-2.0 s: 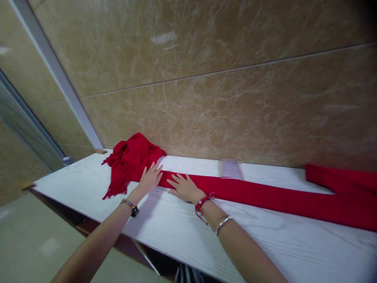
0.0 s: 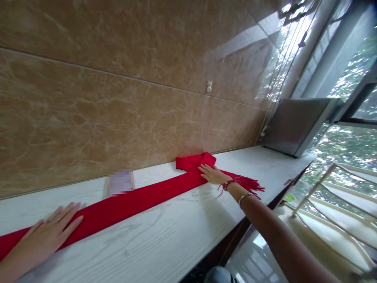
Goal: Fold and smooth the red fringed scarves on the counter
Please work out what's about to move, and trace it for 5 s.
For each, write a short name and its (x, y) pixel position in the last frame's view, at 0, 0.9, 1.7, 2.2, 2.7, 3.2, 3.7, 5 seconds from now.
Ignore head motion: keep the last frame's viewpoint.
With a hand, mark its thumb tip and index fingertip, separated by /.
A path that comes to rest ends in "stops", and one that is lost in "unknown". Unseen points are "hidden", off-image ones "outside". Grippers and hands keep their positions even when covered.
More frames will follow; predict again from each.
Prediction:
red fringed scarf: (112, 211) (39, 240) outside (71, 230) (97, 210) (96, 209) (95, 207) (113, 204)
right hand: (202, 176)/(198, 169) (207, 164)/(209, 166) outside (152, 194)/(155, 191) (165, 179)/(165, 178) (169, 182)/(166, 174) (169, 180)/(166, 169) (210, 153)/(206, 148)

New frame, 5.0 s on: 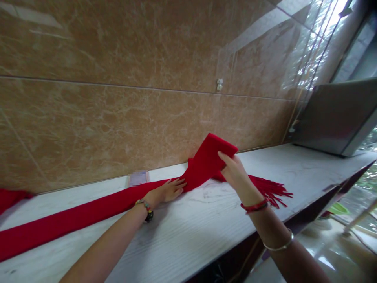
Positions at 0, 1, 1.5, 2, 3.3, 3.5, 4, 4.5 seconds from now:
red fringed scarf: (130, 198) (110, 206) (123, 201) (123, 200) (97, 212) (96, 211) (103, 210) (98, 211)
left hand: (183, 191)/(187, 186) (151, 206)/(155, 200) (160, 207)/(162, 194) (165, 212)/(168, 200) (158, 217)/(161, 202) (160, 222)/(163, 206) unknown
right hand: (217, 153)/(214, 148) (173, 188)/(170, 187) (176, 181)/(176, 178) (168, 181)/(168, 170) (172, 186)/(175, 174) (168, 193)/(170, 180) stops

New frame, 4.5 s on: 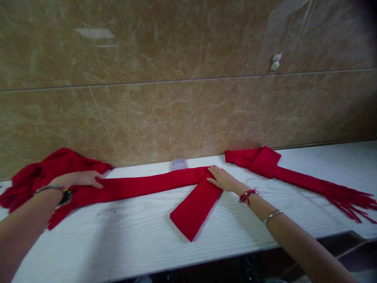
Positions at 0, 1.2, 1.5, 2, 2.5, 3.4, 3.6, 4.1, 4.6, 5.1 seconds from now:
red fringed scarf: (153, 184) (190, 192) (193, 193) (192, 195) (196, 198) (191, 187) (191, 189) (190, 190) (196, 181) (201, 185)
right hand: (207, 179)/(207, 169) (199, 184)/(196, 178) (206, 189)/(199, 181) (209, 191)/(200, 177) (217, 172)/(217, 164) (215, 179)/(210, 175) (211, 178)/(203, 179) (208, 179)/(204, 181) (212, 181)/(210, 183) (218, 173)/(216, 173)

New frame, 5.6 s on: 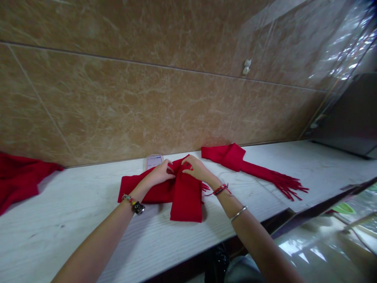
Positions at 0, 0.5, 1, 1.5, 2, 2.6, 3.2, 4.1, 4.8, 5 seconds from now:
red fringed scarf: (178, 187) (182, 188) (182, 187) (185, 190) (195, 194) (199, 195) (197, 194) (191, 195) stops
left hand: (174, 175)/(173, 168) (180, 184)/(179, 170) (176, 179)/(176, 169) (170, 175)/(169, 167) (181, 186)/(179, 190) (178, 183)/(175, 178) (159, 183)/(152, 168) (153, 183)/(154, 180) (172, 189)/(169, 181) (178, 205)/(177, 186)
right hand: (185, 169)/(184, 166) (196, 195)/(194, 187) (212, 175)/(211, 179) (206, 187)/(205, 179) (214, 187)/(211, 187) (228, 192)/(220, 187) (191, 158)/(192, 155) (179, 161)/(179, 157) (192, 174)/(192, 174) (204, 191)/(203, 188)

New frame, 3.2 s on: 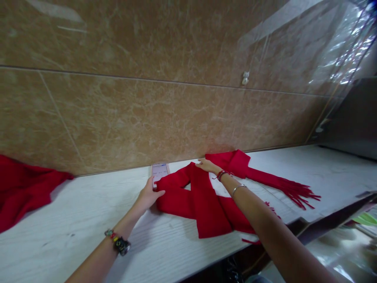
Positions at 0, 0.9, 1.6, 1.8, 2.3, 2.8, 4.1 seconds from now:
red fringed scarf: (204, 202) (197, 204) (195, 203) (196, 203) (193, 201) (194, 206) (190, 205)
left hand: (166, 190)/(158, 176) (160, 190)/(160, 188) (179, 197)/(175, 189) (186, 214)/(183, 194) (181, 213)/(183, 194) (183, 231)/(186, 190) (158, 193)/(153, 183)
right hand: (196, 165)/(197, 162) (184, 169)/(184, 164) (198, 181)/(197, 181) (211, 198)/(210, 196) (217, 201)/(216, 201) (219, 194)/(214, 194) (193, 166)/(194, 162)

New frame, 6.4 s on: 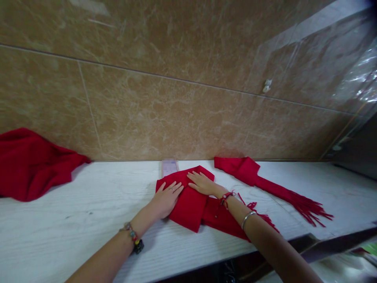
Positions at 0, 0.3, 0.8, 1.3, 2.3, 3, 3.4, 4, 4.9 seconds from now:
red fringed scarf: (191, 202) (192, 203) (191, 202) (194, 202) (192, 203) (196, 209) (196, 208) (195, 206) (191, 206)
left hand: (176, 196)/(185, 188) (181, 191)/(181, 193) (178, 185)/(180, 186) (186, 206)/(190, 194) (182, 194)/(184, 190) (184, 191)/(185, 191) (185, 193)/(186, 190) (179, 197)/(183, 194) (173, 197)/(171, 179)
right hand: (189, 185)/(186, 176) (192, 185)/(185, 180) (192, 186)/(189, 170) (204, 216)/(200, 196) (187, 188)/(188, 188) (194, 193)/(196, 194) (189, 192)/(185, 182) (197, 187)/(190, 181) (201, 213)/(190, 202)

